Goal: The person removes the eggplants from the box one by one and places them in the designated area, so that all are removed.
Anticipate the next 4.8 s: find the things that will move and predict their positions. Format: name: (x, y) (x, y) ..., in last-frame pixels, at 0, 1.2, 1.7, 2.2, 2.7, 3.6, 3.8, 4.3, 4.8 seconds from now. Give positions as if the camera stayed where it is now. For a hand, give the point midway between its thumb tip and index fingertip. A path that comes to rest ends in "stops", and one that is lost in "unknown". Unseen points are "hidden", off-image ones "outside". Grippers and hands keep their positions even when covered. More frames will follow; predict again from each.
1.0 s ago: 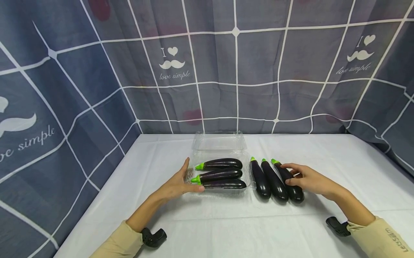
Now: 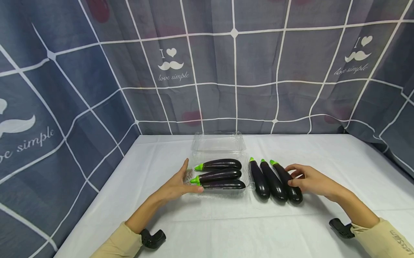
dark purple eggplant with green stem: (219, 175) (219, 175) (219, 175) (219, 175) (219, 175) (215, 175) (216, 174) (217, 161) (224, 152)
right hand: (286, 179) (285, 174) (281, 166) (248, 165) (223, 167) (213, 174) (213, 175) (214, 161) (222, 147)

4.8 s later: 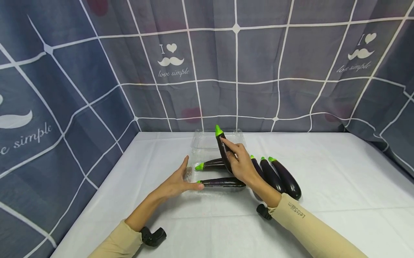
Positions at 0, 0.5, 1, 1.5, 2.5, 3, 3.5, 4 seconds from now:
dark purple eggplant with green stem: (225, 150) (226, 152) (225, 152) (225, 153) (240, 155) (268, 158) (295, 162) (307, 168)
right hand: (223, 146) (223, 147) (221, 149) (221, 150) (234, 152) (264, 154) (291, 157) (304, 163)

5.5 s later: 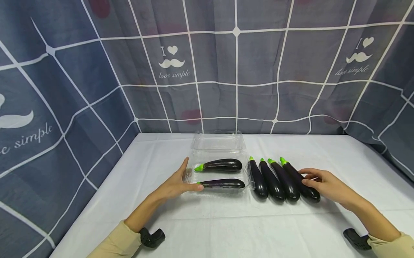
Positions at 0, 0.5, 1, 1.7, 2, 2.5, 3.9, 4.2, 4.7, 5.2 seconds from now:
right hand: (300, 178) (300, 179) (298, 180) (300, 180) (301, 179) (302, 175) (251, 168) (233, 172) (214, 173) (209, 175)

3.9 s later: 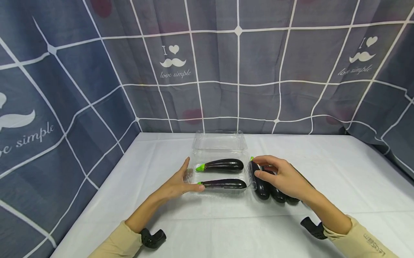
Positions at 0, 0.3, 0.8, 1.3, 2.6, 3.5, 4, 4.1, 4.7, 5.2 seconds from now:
dark purple eggplant with green stem: (223, 184) (223, 184) (223, 184) (223, 184) (217, 176) (224, 162) (225, 160) (226, 159) (246, 160) (294, 167)
right hand: (253, 168) (234, 172) (215, 173) (210, 175) (212, 176) (218, 163) (219, 159) (220, 158) (240, 157) (289, 163)

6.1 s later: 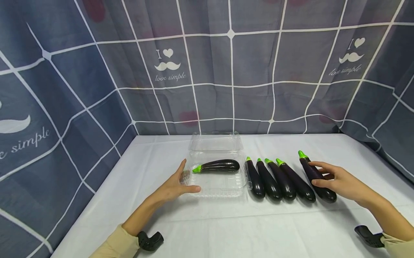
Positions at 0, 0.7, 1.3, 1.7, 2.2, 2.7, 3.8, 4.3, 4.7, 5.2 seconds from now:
right hand: (311, 173) (308, 176) (308, 177) (310, 173) (313, 176) (312, 174) (257, 162) (224, 161) (212, 161) (214, 165)

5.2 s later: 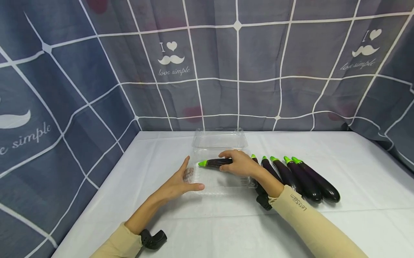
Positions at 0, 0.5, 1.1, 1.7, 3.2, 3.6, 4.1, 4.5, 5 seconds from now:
dark purple eggplant with green stem: (223, 163) (220, 170) (219, 172) (222, 152) (267, 143) (309, 148) (330, 163) (334, 168) (336, 175)
right hand: (218, 163) (219, 172) (219, 173) (219, 155) (264, 144) (306, 149) (326, 161) (331, 166) (334, 173)

